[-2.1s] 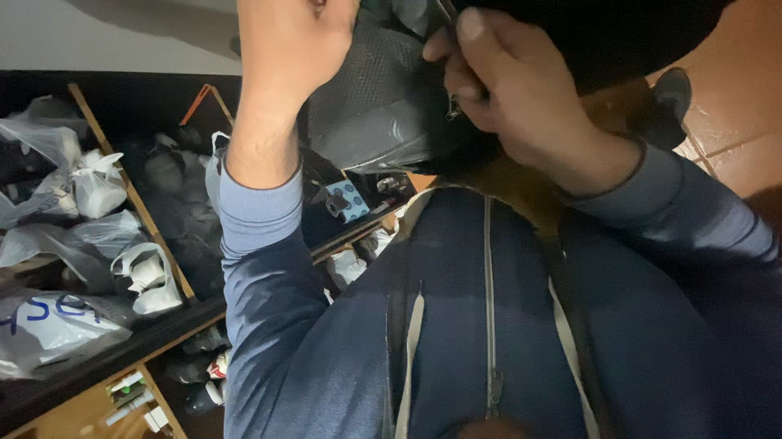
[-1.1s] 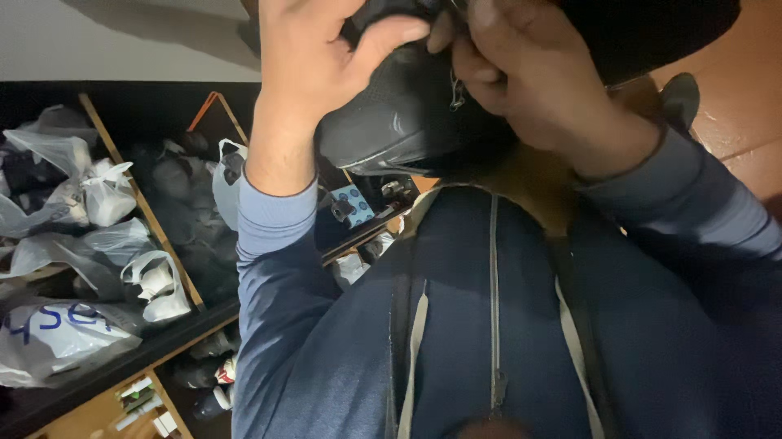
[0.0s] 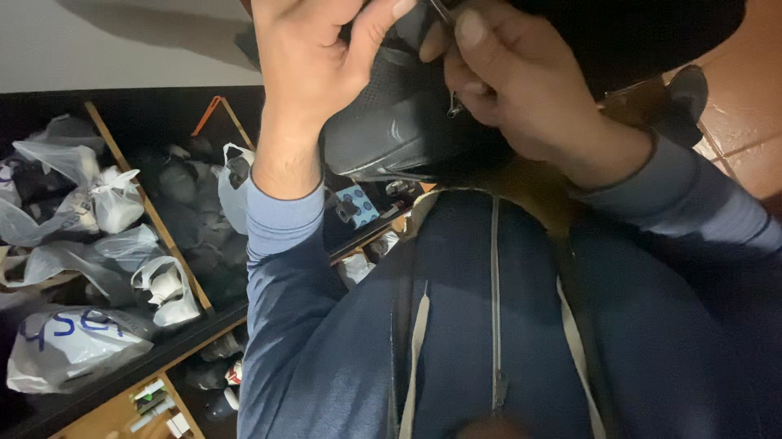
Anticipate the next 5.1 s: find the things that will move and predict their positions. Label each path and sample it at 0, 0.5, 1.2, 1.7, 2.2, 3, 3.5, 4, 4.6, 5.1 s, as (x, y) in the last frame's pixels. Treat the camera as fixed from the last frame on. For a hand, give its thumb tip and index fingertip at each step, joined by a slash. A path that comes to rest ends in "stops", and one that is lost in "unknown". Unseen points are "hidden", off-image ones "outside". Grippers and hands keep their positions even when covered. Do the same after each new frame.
black fabric backpack: (458, 73) (464, 79) (462, 81) (463, 84) (456, 76) (541, 45) (555, 38) (539, 28) (528, 38) (524, 31)
blue-handled thread snips: (447, 19) (437, 11) (467, 27) (482, 36) (524, 23) outside outside outside outside outside
left hand: outside/(379, 18) (397, 13)/(408, 11) (399, 10)/(401, 8) outside/(407, 2) (403, 6)/(405, 12) (473, 65)/(474, 68) (463, 66)/(472, 73) (456, 54)/(465, 59) (436, 80)/(451, 58) (449, 54)/(455, 55)
right hand: (473, 32)/(431, 58) (459, 12)/(420, 60) (504, 19)/(499, 33) (453, 32)/(501, 5) unknown

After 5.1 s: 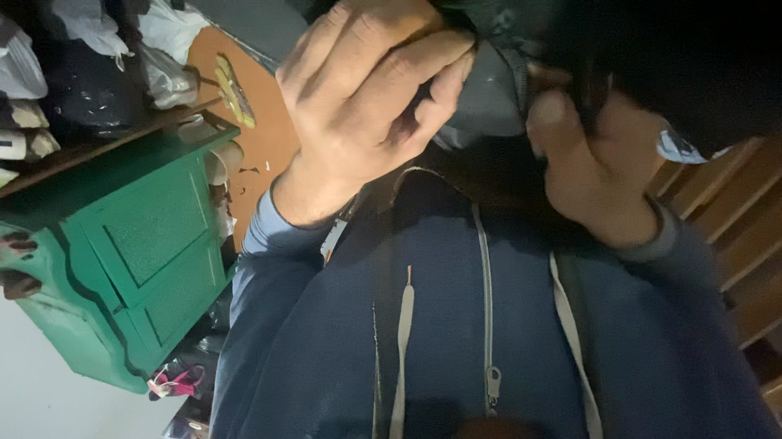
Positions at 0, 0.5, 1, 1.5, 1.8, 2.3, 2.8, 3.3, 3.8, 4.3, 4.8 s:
black fabric backpack: (507, 61) (518, 59) (497, 58) (484, 41) (490, 33) (490, 30) (488, 23) (503, 35) (489, 40) (490, 44) (490, 51)
blue-handled thread snips: (591, 107) (544, 199) (552, 137) (525, 124) (509, 116) (497, 115) (564, 193) (564, 83) (546, 74) (554, 85) (532, 84)
left hand: (461, 47)/(462, 47) (450, 31)/(458, 43) (444, 59)/(445, 60) (446, 70)/(443, 73) (430, 59)/(438, 79) (435, 68)/(439, 76) (426, 58)/(424, 61) (457, 57)/(450, 49) (444, 31)/(453, 42) (482, 52)/(457, 26) (463, 35)/(449, 41)
right hand: (548, 111)/(538, 111) (519, 213)/(526, 166) (521, 155)/(557, 120) (500, 139)/(518, 117) (486, 125)/(504, 127) (466, 112)/(502, 133) (537, 179)/(532, 184) (494, 83)/(519, 115) (491, 73)/(519, 108) (489, 84)/(527, 120) (482, 71)/(519, 125)

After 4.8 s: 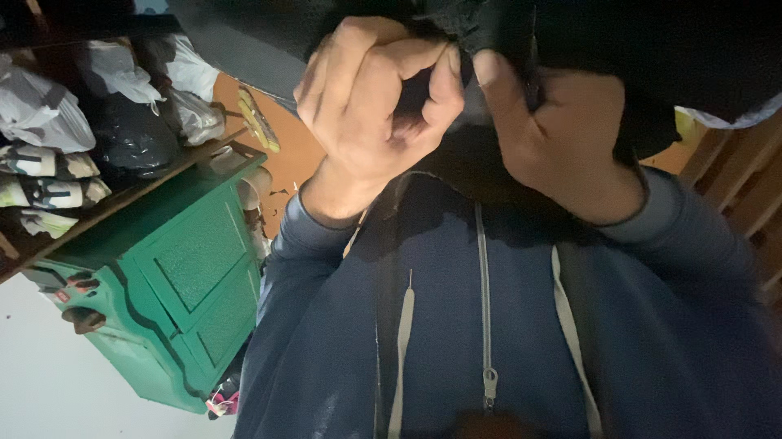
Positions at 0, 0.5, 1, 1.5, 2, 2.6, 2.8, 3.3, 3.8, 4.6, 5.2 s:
black fabric backpack: (483, 61) (480, 63) (499, 71) (509, 83) (509, 99) (519, 112) (520, 113) (522, 117) (509, 112) (534, 118) (501, 104)
blue-handled thread snips: (533, 83) (548, 88) (514, 172) (490, 166) (481, 169) (447, 137) (458, 140) (465, 135) (455, 125) (522, 173) (545, 75)
left hand: (448, 56)/(438, 61) (460, 55)/(451, 57) (452, 56)/(457, 69) (460, 78)/(458, 83) (463, 110)/(457, 109) (469, 119)/(462, 106) (471, 117)/(462, 107) (473, 115)/(464, 105) (466, 121)/(458, 110) (478, 106)/(467, 107) (484, 82)/(476, 87)
right hand: (481, 78)/(526, 125) (490, 100)/(547, 142) (534, 180)/(477, 213) (516, 149)/(461, 204) (503, 149)/(459, 203) (448, 152)/(429, 174) (478, 135)/(429, 176) (471, 144)/(437, 175) (442, 157)/(440, 165) (512, 159)/(529, 123) (494, 80)/(492, 110)

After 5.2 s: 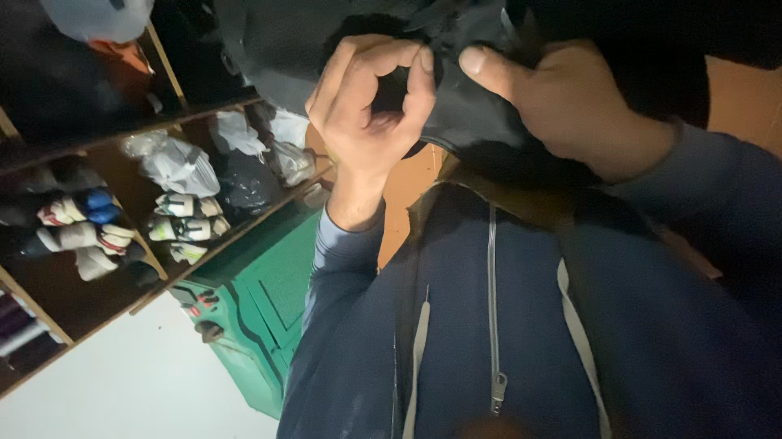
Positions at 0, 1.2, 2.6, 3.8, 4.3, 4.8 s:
black fabric backpack: (470, 79) (467, 69) (459, 61) (464, 61) (455, 53) (471, 62)
blue-handled thread snips: (525, 46) (543, 33) hidden hidden hidden hidden
left hand: (423, 55)/(420, 62) (416, 53)/(412, 56) (448, 73)/(421, 37) (440, 71)/(427, 61) (458, 71)/(438, 56) (455, 65)/(442, 50)
right hand: (470, 62)/(483, 92) (493, 43)/(496, 53) (494, 68)/(485, 46) (514, 103)/(491, 75) (473, 65)/(464, 55) (516, 95)/(539, 87)

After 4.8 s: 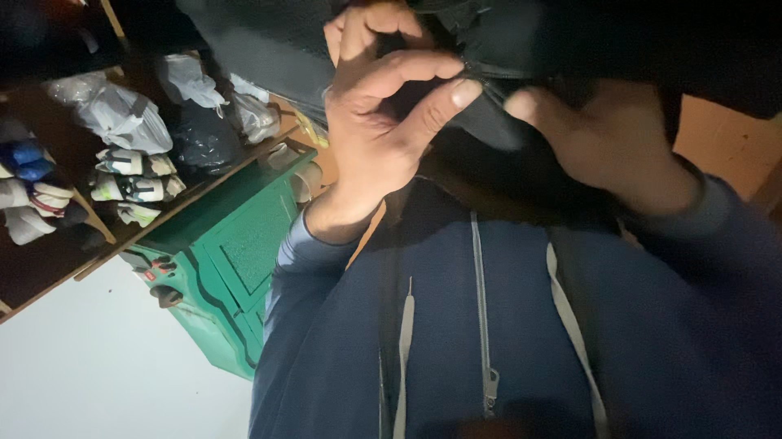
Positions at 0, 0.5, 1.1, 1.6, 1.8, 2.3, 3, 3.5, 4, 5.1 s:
blue-handled thread snips: hidden (603, 164) (535, 94) (531, 98) (528, 96) (514, 95) (504, 97) (502, 100) (490, 102) (550, 94)
left hand: (476, 94)/(463, 73) (468, 87)/(462, 68) (462, 87)/(460, 63) (462, 91)/(460, 70) (463, 89)/(462, 67) (467, 89)/(466, 67) (470, 95)/(467, 78) (471, 99)/(470, 85) (469, 107)/(466, 93) (461, 94)/(458, 82)
right hand: (519, 106)/(542, 97) (598, 208)/(584, 137) (542, 101)/(528, 156) (537, 106)/(531, 160) (535, 101)/(530, 156) (518, 97)/(516, 160) (500, 100)/(544, 169) (499, 108)/(524, 167) (492, 103)/(517, 177) (524, 70)/(520, 61)

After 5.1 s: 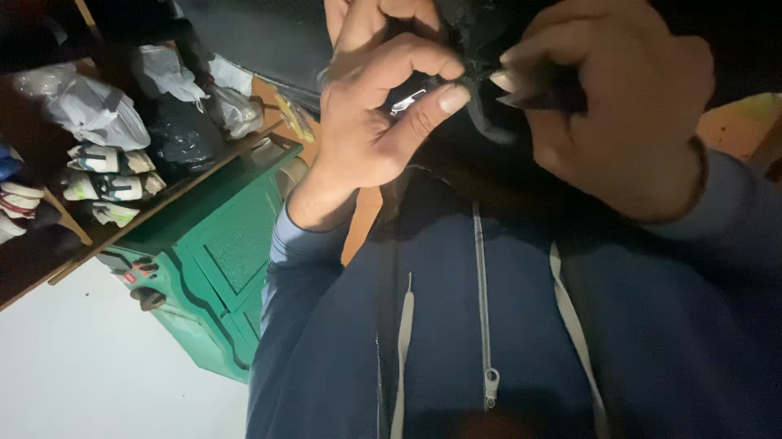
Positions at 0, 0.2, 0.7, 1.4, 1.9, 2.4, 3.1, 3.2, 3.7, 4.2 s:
black fabric backpack: (489, 61) (484, 58) (482, 62) (466, 65) (474, 75) (489, 75) (485, 76) (483, 77) (481, 80) (471, 80)
blue-handled thread snips: (547, 93) (545, 89) (557, 65) (566, 117) (512, 127) (510, 122) (492, 119) stops
left hand: (464, 94)/(458, 82) (476, 109)/(452, 77) (468, 95)/(465, 80) (453, 97)/(452, 85) (453, 103)/(460, 92) (469, 109)/(472, 93) (467, 117)/(466, 103) (466, 119)/(463, 104) (465, 120)/(462, 106) (456, 121)/(460, 107)
right hand: (521, 68)/(518, 59) (511, 82)/(509, 73) (496, 73)/(512, 65) (559, 145)/(536, 102) (513, 136)/(504, 179) (512, 129)/(509, 181) (495, 131)/(515, 178) (492, 132)/(511, 178) (500, 117)/(493, 171) (493, 120)/(518, 180)

